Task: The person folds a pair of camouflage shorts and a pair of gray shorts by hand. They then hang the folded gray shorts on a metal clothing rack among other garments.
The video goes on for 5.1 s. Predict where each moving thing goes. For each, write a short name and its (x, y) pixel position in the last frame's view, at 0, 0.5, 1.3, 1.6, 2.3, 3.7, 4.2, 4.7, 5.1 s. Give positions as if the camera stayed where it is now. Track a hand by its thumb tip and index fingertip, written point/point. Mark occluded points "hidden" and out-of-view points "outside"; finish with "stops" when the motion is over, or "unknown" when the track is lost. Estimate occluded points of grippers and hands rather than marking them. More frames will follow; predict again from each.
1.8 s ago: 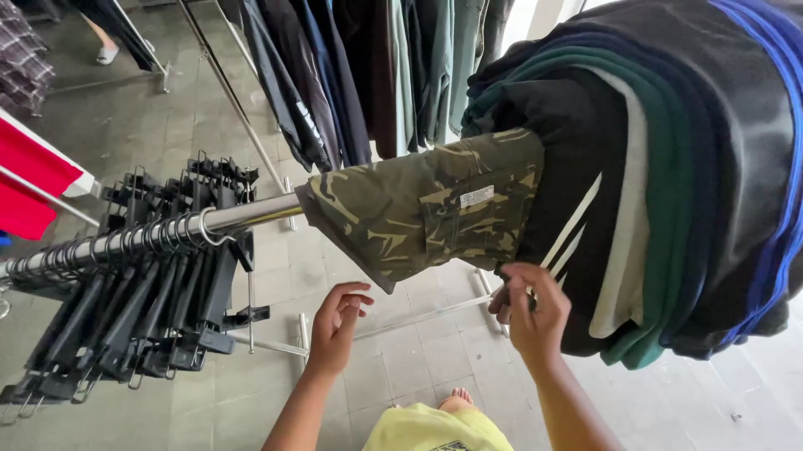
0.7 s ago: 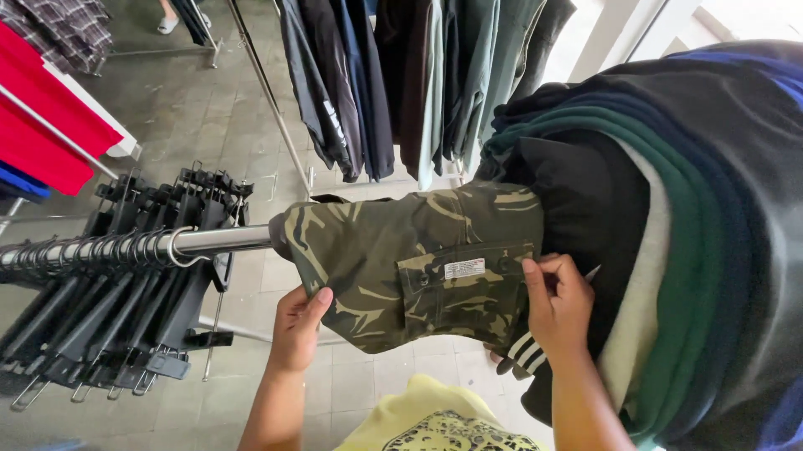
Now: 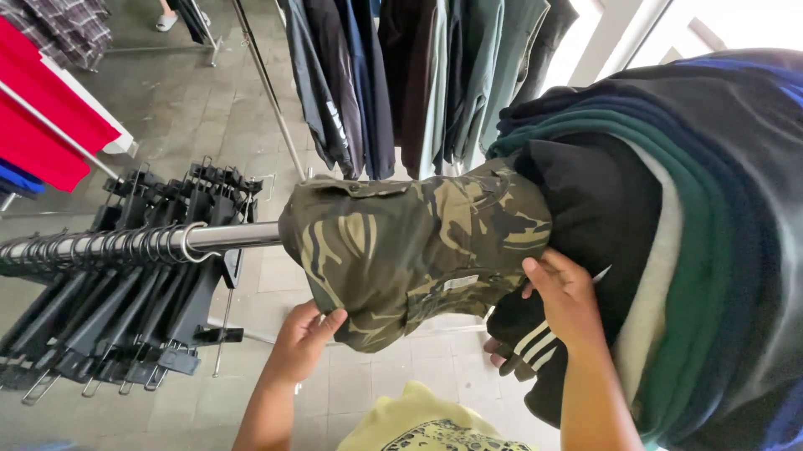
camouflage cargo shorts: (417, 251) (424, 261) (414, 277) (421, 295) (424, 325) (429, 435) outside outside outside
left hand: (342, 313)/(354, 297) (337, 275)/(347, 271) (334, 308)/(333, 291) (325, 327)/(333, 310) (299, 328)/(300, 318) (387, 424)/(400, 410) (424, 449)/(430, 440) (349, 444)/(353, 427) outside
right hand: (528, 261)/(517, 248) (510, 304)/(507, 294) (505, 285)/(505, 264) (501, 306)/(504, 290) (507, 340)/(507, 352) (450, 426)/(441, 385) outside outside outside

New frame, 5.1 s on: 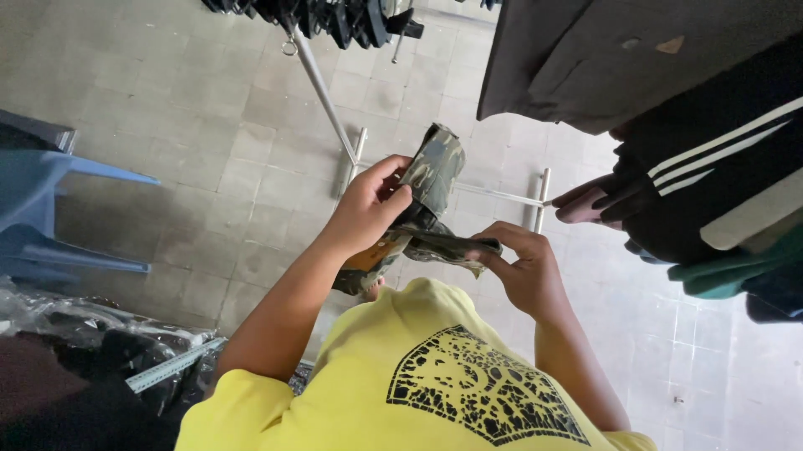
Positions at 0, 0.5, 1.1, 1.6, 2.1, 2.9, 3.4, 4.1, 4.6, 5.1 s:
camouflage cargo shorts: (420, 219) (382, 225) (379, 197) (383, 187) (385, 194) (417, 205) (494, 235) (488, 223) (414, 214) (390, 211)
left hand: (406, 195)/(423, 176) (382, 188)/(396, 188) (368, 198)/(375, 170) (365, 179)/(374, 175) (366, 180)/(373, 170) (412, 186)/(415, 180) (492, 212)/(498, 211) (479, 198)/(483, 200) (412, 184)/(416, 182) (384, 191)/(388, 183)
right hand: (467, 253)/(464, 245) (422, 222)/(443, 168) (427, 189)/(431, 179) (430, 179)/(425, 170) (441, 173)/(428, 162) (483, 180)/(484, 173) (520, 242)/(531, 200) (517, 217)/(506, 192) (448, 202)/(443, 190) (422, 200)/(420, 185)

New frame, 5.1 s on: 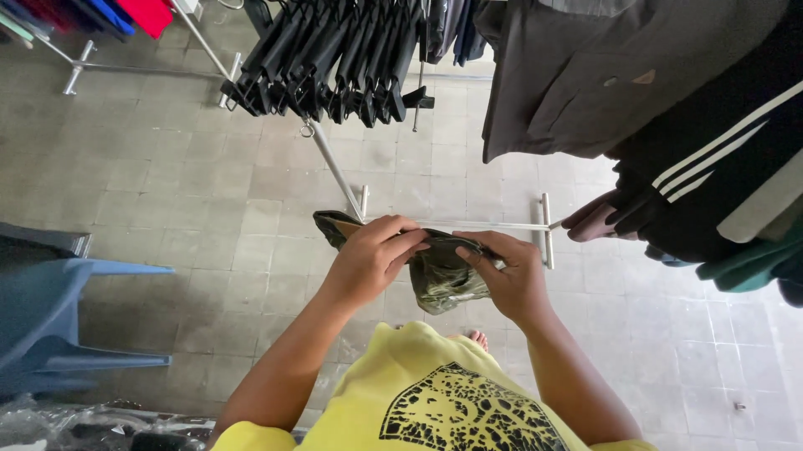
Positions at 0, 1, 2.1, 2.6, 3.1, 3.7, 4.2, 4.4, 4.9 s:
camouflage cargo shorts: (433, 263) (418, 263) (420, 266) (408, 278) (419, 271) (425, 262) (451, 259) (466, 264) (552, 262)
left hand: (424, 245)/(426, 238) (408, 245)/(419, 242) (395, 260)/(395, 257) (397, 249)/(380, 260) (388, 263)/(400, 247) (409, 248)/(420, 246) (438, 253)/(442, 239) (444, 273)/(451, 237) (446, 249)/(460, 224)
right hand: (462, 247)/(457, 234) (485, 238)/(503, 238) (459, 243)/(469, 230) (412, 299)/(430, 264) (463, 243)/(463, 233) (465, 255)/(462, 243) (487, 254)/(489, 234) (516, 255)/(512, 247) (626, 253)/(622, 250)

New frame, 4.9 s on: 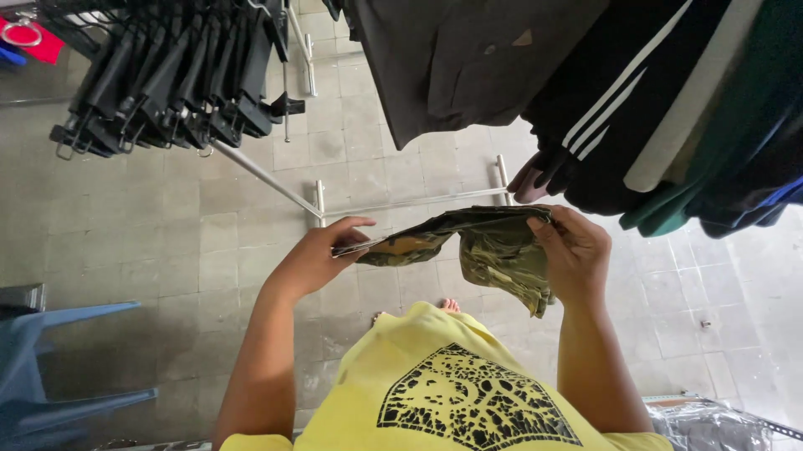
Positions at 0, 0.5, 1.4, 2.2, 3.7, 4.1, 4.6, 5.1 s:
camouflage cargo shorts: (470, 244) (532, 222) (525, 220) (424, 213) (560, 294) (614, 307) (667, 319) (686, 345)
left hand: (361, 253)/(374, 223) (447, 264)/(456, 257) (415, 215)/(405, 200) (326, 191)/(322, 189) (538, 268)/(553, 258) (609, 270)/(620, 269) (681, 298)/(698, 303) (675, 313)/(707, 304)
right hand: (542, 221)/(538, 219) (600, 194)/(595, 196) (630, 189)/(623, 188) (521, 210)/(525, 196) (597, 300)/(602, 280) (657, 321)/(661, 301) (711, 348)/(713, 332) (731, 379)/(739, 362)

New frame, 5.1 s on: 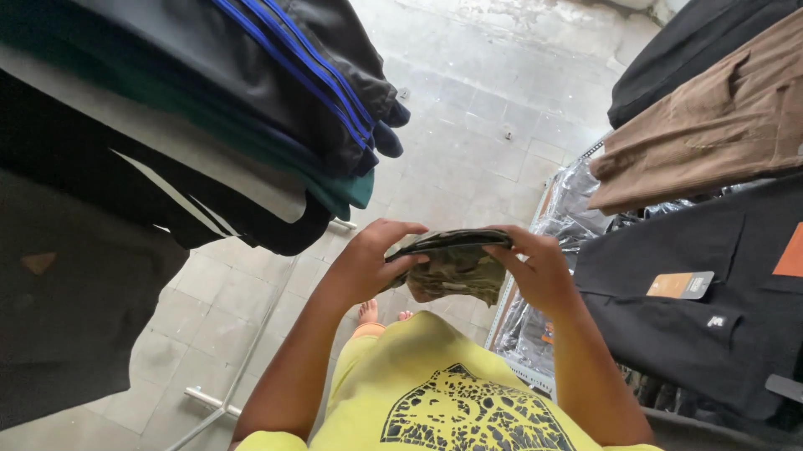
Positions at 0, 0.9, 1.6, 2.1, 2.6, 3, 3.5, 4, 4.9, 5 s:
camouflage cargo shorts: (449, 263) (509, 265) (554, 214) (582, 239) (598, 226) (584, 272) (575, 393) outside outside outside
left hand: (418, 257)/(425, 229) (405, 220)/(417, 216) (518, 152)/(519, 118) (585, 228)/(590, 217) (610, 223)/(639, 228) (609, 274)/(622, 281) (610, 407)/(614, 418) outside outside outside
right hand: (492, 246)/(483, 231) (602, 265)/(596, 277) (599, 258)/(607, 243) (608, 275)/(614, 261) (579, 271)/(590, 268) (570, 330)/(575, 331) (563, 450)/outside outside outside outside

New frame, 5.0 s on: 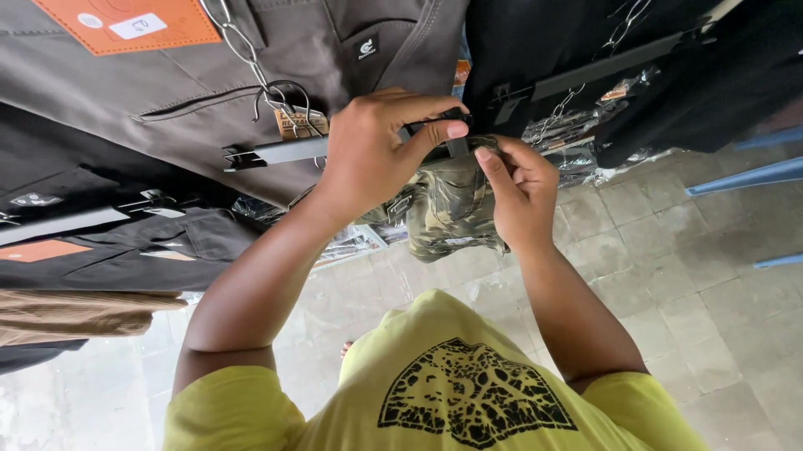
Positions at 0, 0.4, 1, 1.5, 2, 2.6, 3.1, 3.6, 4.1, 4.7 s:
camouflage cargo shorts: (445, 207) (453, 199) (442, 207) (441, 190) (411, 213) (388, 206) (359, 220) (371, 229) (367, 217) (379, 180)
black clip hanger: (324, 147) (329, 146) (333, 152) (364, 144) (388, 149) (370, 158) (316, 174) (330, 181) (337, 159) (337, 159)
left hand: (463, 126)/(461, 105) (467, 119)/(466, 98) (453, 160)/(449, 92) (332, 232)/(315, 221) (253, 238)/(241, 220) (246, 241)/(243, 224) (218, 241)/(212, 228) (218, 243)/(206, 227) (217, 244)/(209, 222) (337, 338)/(329, 334)
right hand: (483, 152)/(475, 142) (489, 143)/(486, 130) (477, 144)/(476, 129) (477, 138)/(484, 101) (483, 150)/(488, 101) (353, 221)/(359, 196) (189, 242)/(189, 210) (180, 239)/(188, 220) (194, 265)/(220, 207) (479, 380)/(498, 391)

